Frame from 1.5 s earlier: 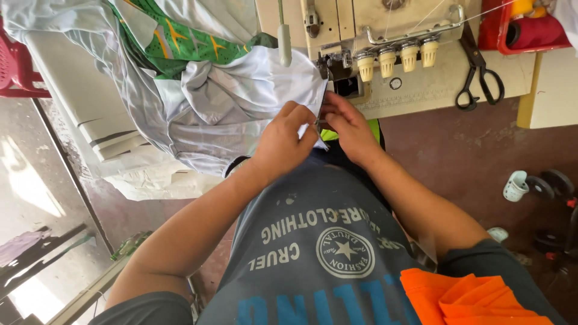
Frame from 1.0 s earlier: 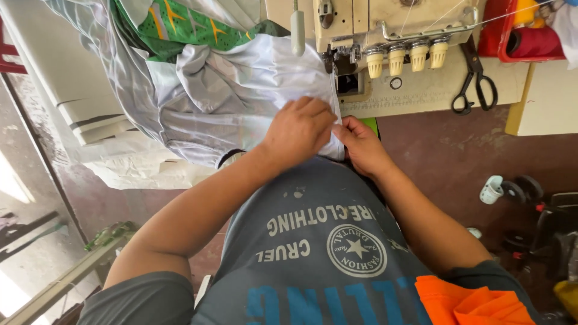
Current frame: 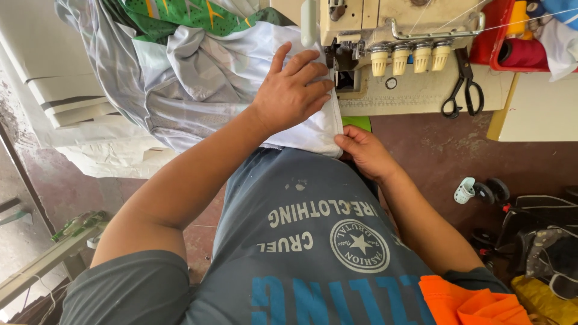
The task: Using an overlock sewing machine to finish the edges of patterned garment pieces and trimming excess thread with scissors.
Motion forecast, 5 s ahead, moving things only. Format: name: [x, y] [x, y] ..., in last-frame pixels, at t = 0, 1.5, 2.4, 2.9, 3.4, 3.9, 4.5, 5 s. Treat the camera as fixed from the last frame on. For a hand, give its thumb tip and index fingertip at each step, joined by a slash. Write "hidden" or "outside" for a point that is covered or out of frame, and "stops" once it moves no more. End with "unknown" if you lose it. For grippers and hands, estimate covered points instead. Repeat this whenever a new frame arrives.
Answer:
left hand: [329, 94]/[325, 89] [325, 84]/[316, 71] [317, 72]/[314, 57] [315, 47]/[302, 31] [320, 82]/[315, 77] [321, 80]/[315, 73] [316, 63]/[310, 49] [313, 69]/[317, 63]
right hand: [337, 138]/[334, 139] [325, 123]/[326, 126] [317, 125]/[315, 123] [320, 112]/[325, 113] [323, 118]/[323, 114] [318, 118]/[319, 121] [318, 110]/[318, 110] [316, 114]/[313, 113]

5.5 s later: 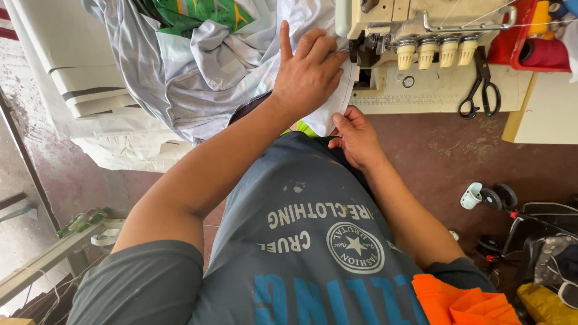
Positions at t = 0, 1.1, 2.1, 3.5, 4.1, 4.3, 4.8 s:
white and green patterned garment: [230, 65] [229, 64] [229, 57] [241, 62] [236, 56] [237, 50] [234, 41]
left hand: [338, 66]/[342, 55] [340, 62]/[341, 49] [297, 89]/[281, 50] [347, 89]/[346, 76] [350, 80]/[340, 75] [351, 82]/[342, 66] [348, 77]/[344, 31]
right hand: [335, 116]/[335, 117] [336, 117]/[333, 119] [327, 104]/[320, 96] [340, 123]/[338, 126] [345, 104]/[350, 110] [345, 95]/[348, 102] [350, 84]/[348, 92]

